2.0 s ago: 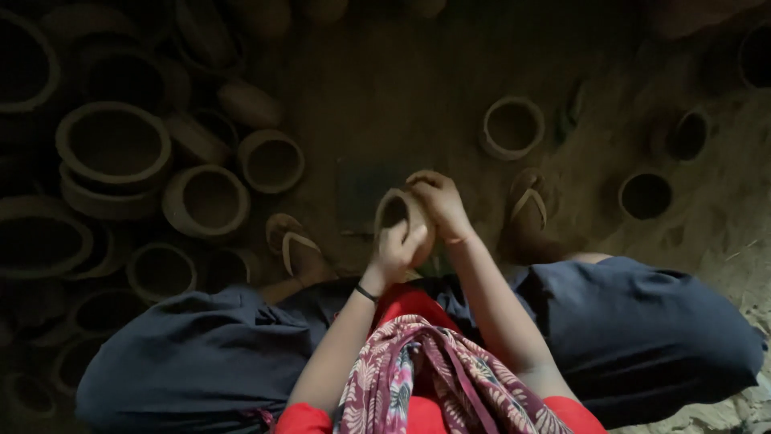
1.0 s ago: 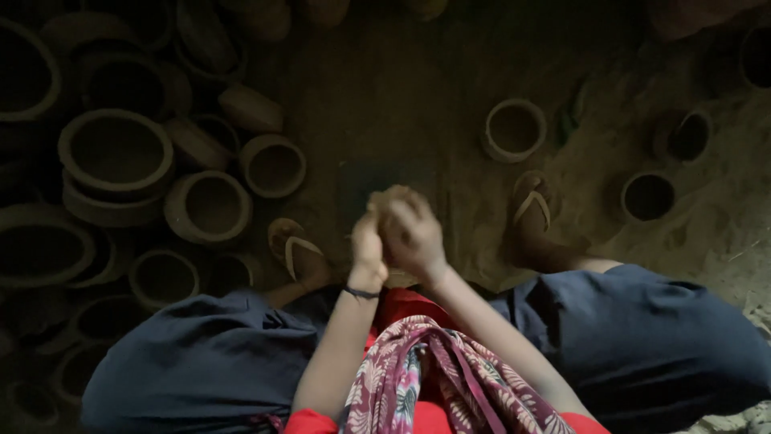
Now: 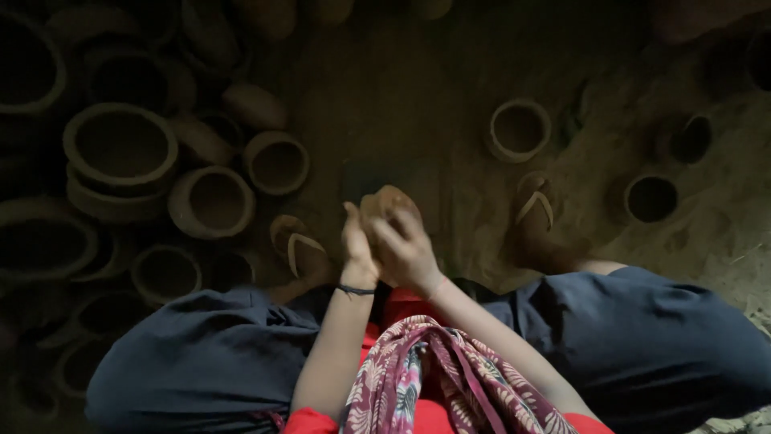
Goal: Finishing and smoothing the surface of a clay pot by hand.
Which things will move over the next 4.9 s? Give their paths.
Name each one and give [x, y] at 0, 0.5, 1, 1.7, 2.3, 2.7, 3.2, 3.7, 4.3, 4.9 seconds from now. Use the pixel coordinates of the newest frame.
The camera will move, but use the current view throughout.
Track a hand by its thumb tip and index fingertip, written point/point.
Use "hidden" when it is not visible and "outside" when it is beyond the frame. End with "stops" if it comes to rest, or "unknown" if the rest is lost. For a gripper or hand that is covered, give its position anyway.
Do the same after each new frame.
small tan clay pot: [388, 222] [428, 219] [400, 223] [414, 215] [404, 214] [395, 220] [379, 218] [374, 217] [377, 216] [384, 219]
left hand: [352, 203]/[381, 194] [409, 225]/[408, 240] [377, 202]/[400, 197] [413, 212]/[421, 220] [381, 206]/[401, 203] [368, 209]/[387, 201] [352, 207]/[370, 196] [345, 203]/[365, 192] [353, 199]/[376, 190] [348, 201]/[374, 190]
right hand: [381, 230]/[376, 212] [431, 183]/[413, 175] [396, 216]/[399, 194] [446, 182]/[438, 168] [423, 181]/[418, 165] [389, 193]/[396, 187] [388, 209]/[388, 189] [373, 218]/[374, 195] [382, 206]/[382, 184] [390, 205]/[389, 180]

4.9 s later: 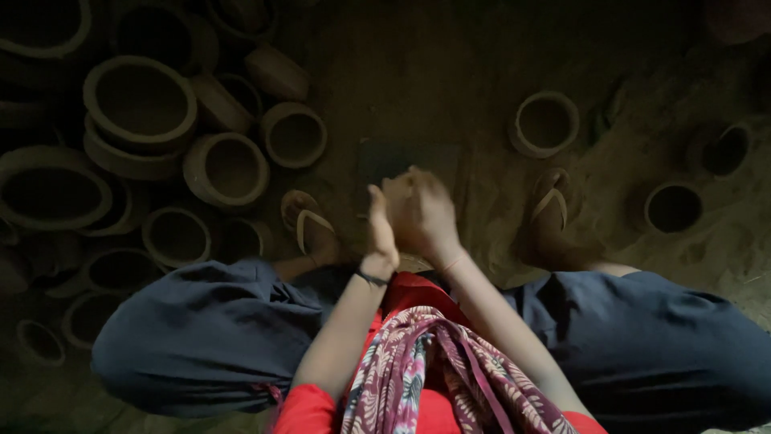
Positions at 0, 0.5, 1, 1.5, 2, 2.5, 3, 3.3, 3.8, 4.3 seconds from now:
small tan clay pot: [402, 212] [390, 212] [411, 211] [428, 209] [426, 220] [405, 220] [440, 213] [420, 221] [444, 214] [441, 212]
left hand: [368, 191]/[395, 181] [361, 188]/[394, 180] [371, 187]/[409, 179] [426, 205]/[428, 220] [415, 200]/[428, 196] [383, 191]/[408, 189] [441, 225]/[432, 233] [403, 199]/[417, 197] [442, 218]/[433, 236] [422, 204]/[424, 220]
right hand: [410, 198]/[412, 173] [396, 213]/[401, 189] [417, 198]/[420, 175] [445, 170]/[434, 165] [437, 191]/[430, 177] [405, 214]/[402, 195] [458, 181]/[447, 180] [429, 192]/[422, 179] [454, 181]/[444, 177] [466, 186]/[462, 171]

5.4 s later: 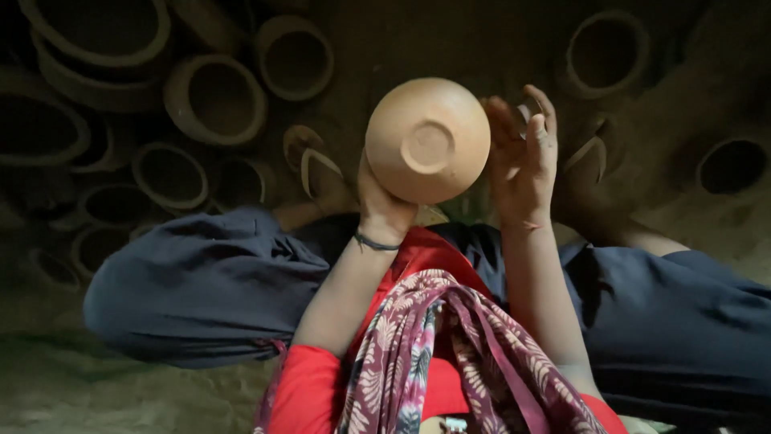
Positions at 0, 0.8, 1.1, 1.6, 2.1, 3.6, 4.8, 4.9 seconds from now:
small tan clay pot: [428, 141] [440, 145] [431, 139] [438, 150] [439, 147] [440, 161] [445, 168] [448, 171]
small ring-shaped scraper: [518, 119] [484, 167] [471, 188] [485, 167] [474, 185] [511, 127] [464, 188] [463, 189]
left hand: [369, 143]/[396, 127] [378, 151]/[413, 135] [381, 154]/[411, 142] [380, 157]/[413, 141] [380, 148]/[410, 136] [382, 127]/[410, 125] [406, 134]/[425, 138] [409, 137]/[427, 145]
right hand: [544, 120]/[525, 99] [457, 161]/[484, 131] [436, 193]/[477, 146] [468, 168]/[492, 128] [450, 194]/[472, 150] [527, 114]/[508, 93] [438, 197]/[456, 157] [431, 194]/[451, 158]

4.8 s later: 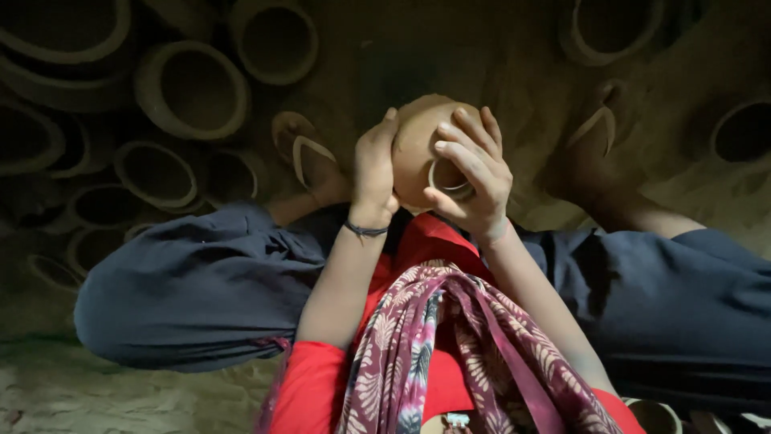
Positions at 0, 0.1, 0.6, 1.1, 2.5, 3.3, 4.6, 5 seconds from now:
small ring-shaped scraper: [452, 175] [451, 175] [453, 166] [463, 131] hidden [431, 194] [465, 166] [471, 175]
left hand: [389, 116]/[410, 118] [393, 119]/[413, 126] [380, 117]/[402, 114] [388, 124]/[409, 126] [435, 139]/[450, 129] [366, 123]/[447, 124] [396, 144]/[447, 127] [362, 137]/[430, 124]
right hand: [424, 186]/[441, 142] [417, 182]/[437, 142] [421, 170]/[446, 129] [466, 129]/[468, 97] [469, 106]/[431, 107] [411, 181]/[434, 147] [435, 175]/[462, 135] [443, 184]/[465, 140]

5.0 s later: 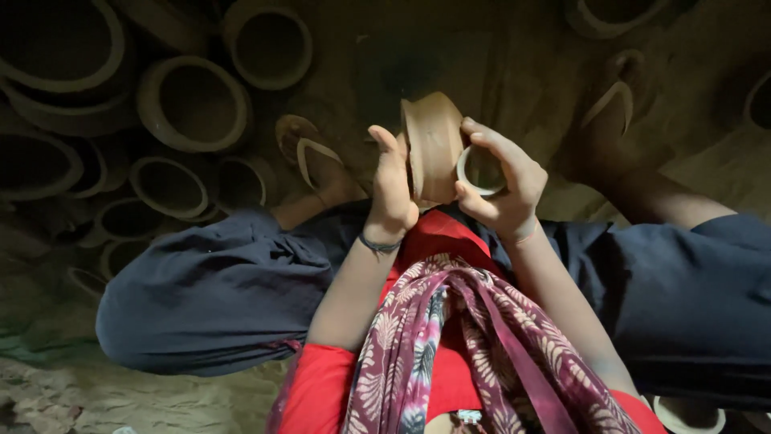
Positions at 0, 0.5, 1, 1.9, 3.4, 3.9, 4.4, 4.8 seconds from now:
small tan clay pot: [434, 149] [453, 166] [464, 175] [452, 164] [469, 185] [461, 169] [463, 174] [480, 166]
small ring-shaped scraper: [483, 169] [480, 128] [484, 132] [488, 172] [479, 190] [501, 186] [487, 199] [535, 122]
left hand: [371, 132]/[441, 117] [423, 169]/[476, 148] [450, 208]/[459, 199] [422, 154]/[473, 150] [437, 176]/[456, 204] [415, 177]/[483, 161] [427, 173]/[474, 168] [466, 212]/[451, 211]
right hand: [455, 179]/[476, 133] [457, 138]/[469, 109] [471, 121]/[463, 115] [469, 169]/[480, 125] [454, 196]/[471, 155] [473, 201]/[484, 154] [448, 214]/[468, 162] [553, 107]/[509, 99]

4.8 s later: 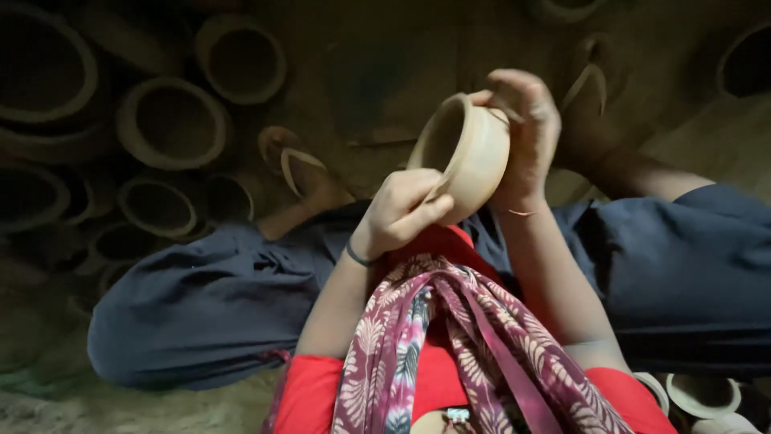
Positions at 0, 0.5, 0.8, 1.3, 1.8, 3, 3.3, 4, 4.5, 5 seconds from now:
small tan clay pot: [459, 158] [430, 154] [444, 169] [450, 182] [443, 185] [456, 170] [450, 138] [434, 85] [429, 80] [423, 71]
small ring-shaped scraper: [510, 110] [442, 196] [469, 143] [444, 184] [435, 186] [498, 106] [485, 76] hidden hidden hidden
left hand: [448, 205]/[434, 205] [373, 142]/[443, 121] [385, 165]/[463, 161] [412, 158]/[450, 180] [403, 156]/[447, 156] [453, 219]/[439, 216] [456, 178]/[458, 160] [442, 117]/[442, 115] [441, 107]/[438, 108] [418, 107]/[425, 90]
right hand: [526, 93]/[483, 89] [416, 193]/[440, 156] [440, 148]/[453, 104] [409, 194]/[430, 149] [402, 197]/[424, 149] [526, 107]/[476, 110] [517, 59]/[474, 64] [444, 32]/[426, 20] [424, 50]/[416, 19] [498, 66]/[488, 56]

